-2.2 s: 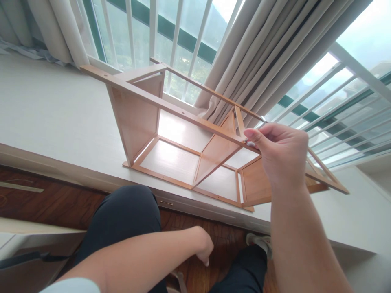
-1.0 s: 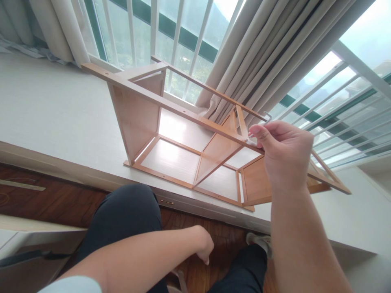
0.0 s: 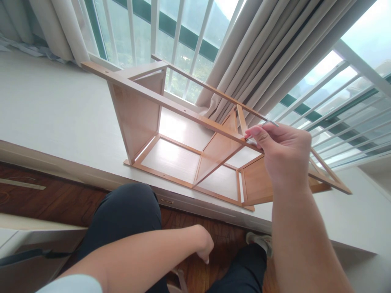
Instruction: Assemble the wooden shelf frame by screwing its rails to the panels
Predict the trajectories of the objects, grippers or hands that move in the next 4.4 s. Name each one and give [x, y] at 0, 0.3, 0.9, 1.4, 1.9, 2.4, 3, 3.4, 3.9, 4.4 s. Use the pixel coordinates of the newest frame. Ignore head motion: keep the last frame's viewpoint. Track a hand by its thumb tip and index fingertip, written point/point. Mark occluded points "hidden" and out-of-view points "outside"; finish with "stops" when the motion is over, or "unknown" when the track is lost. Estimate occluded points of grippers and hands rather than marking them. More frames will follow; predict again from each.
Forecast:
silver L-shaped hex key: [261, 129] [262, 129] [260, 131] [260, 128] [260, 128] [261, 127] [259, 128] [251, 140] [247, 138] [245, 136]
right hand: [249, 127]/[249, 133] [250, 128]/[249, 134] [247, 129]/[248, 135] [246, 131]/[248, 136] [245, 131]/[249, 137] [245, 132]/[249, 138] [245, 132]/[248, 134] [246, 132]/[248, 131] [244, 137]/[246, 134] [248, 137]/[247, 133]

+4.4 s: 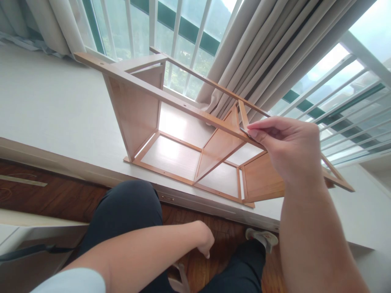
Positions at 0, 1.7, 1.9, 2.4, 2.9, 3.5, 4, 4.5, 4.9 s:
silver L-shaped hex key: [246, 132] hidden [263, 230] [244, 248] [241, 250] [245, 258] [248, 233] [245, 220] [238, 203]
left hand: [208, 266]/[204, 254] [240, 236]/[238, 233] [245, 244]/[241, 233] [241, 244]/[240, 244] [243, 257]/[234, 258] [242, 261]/[232, 262] [245, 238]/[236, 242] [241, 223]/[237, 227] [237, 207]/[236, 204]

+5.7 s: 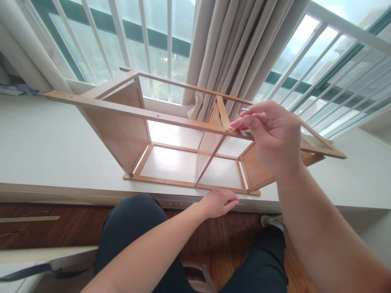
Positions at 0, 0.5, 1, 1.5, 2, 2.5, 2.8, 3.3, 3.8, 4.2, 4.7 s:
silver L-shaped hex key: [241, 118] [231, 116] [237, 119] stops
left hand: [237, 203]/[237, 205] [237, 211]/[235, 213] [237, 214]/[235, 216] [237, 215]/[234, 217] [237, 216]/[235, 218] [237, 216]/[234, 219] [237, 217]/[233, 219] [237, 218]/[233, 220] stops
right hand: [246, 118]/[244, 119] [232, 119]/[232, 121] [238, 117]/[239, 117] [237, 120]/[237, 121] [235, 117]/[238, 118] [235, 117]/[237, 117] [235, 117]/[239, 117] [236, 118]/[240, 118] [236, 118]/[241, 119] [236, 120]/[241, 121] [236, 121]/[233, 123]

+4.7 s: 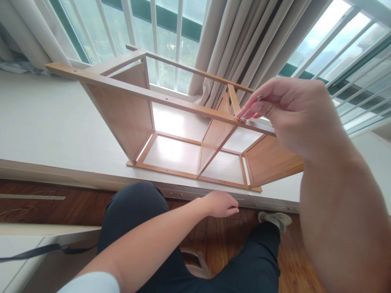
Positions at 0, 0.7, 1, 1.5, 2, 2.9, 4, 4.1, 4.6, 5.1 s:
right hand: [251, 109]/[248, 110] [248, 107]/[252, 111] [246, 107]/[251, 112] [246, 107]/[253, 113] [244, 108]/[252, 113] [245, 105]/[250, 114] [250, 103]/[249, 112] [251, 103]/[249, 111] [259, 98]/[254, 108] [252, 106]/[246, 107]

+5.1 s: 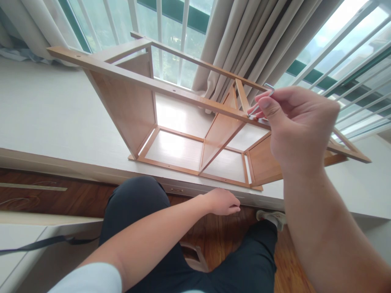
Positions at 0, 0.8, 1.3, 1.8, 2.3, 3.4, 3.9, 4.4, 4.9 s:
right hand: [263, 101]/[257, 102] [260, 102]/[257, 109] [258, 102]/[259, 110] [257, 102]/[259, 112] [258, 101]/[260, 113] [261, 98]/[261, 115] [266, 95]/[258, 113] [266, 97]/[257, 102] [263, 100]/[257, 101]

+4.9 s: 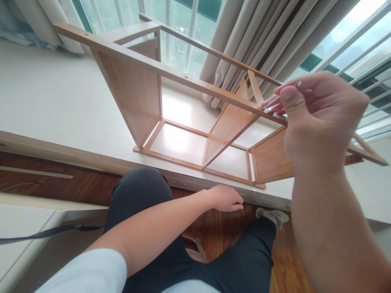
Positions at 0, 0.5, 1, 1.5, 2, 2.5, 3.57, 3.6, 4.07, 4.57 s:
silver L-shaped hex key: [282, 95] [280, 97] [280, 96] [281, 96] [279, 98] [276, 100] stops
right hand: [283, 91]/[276, 92] [277, 92]/[273, 97] [278, 97]/[275, 80] [307, 81]/[274, 85] [302, 74]/[275, 91] [295, 75]/[274, 91] [296, 73]/[275, 90] stops

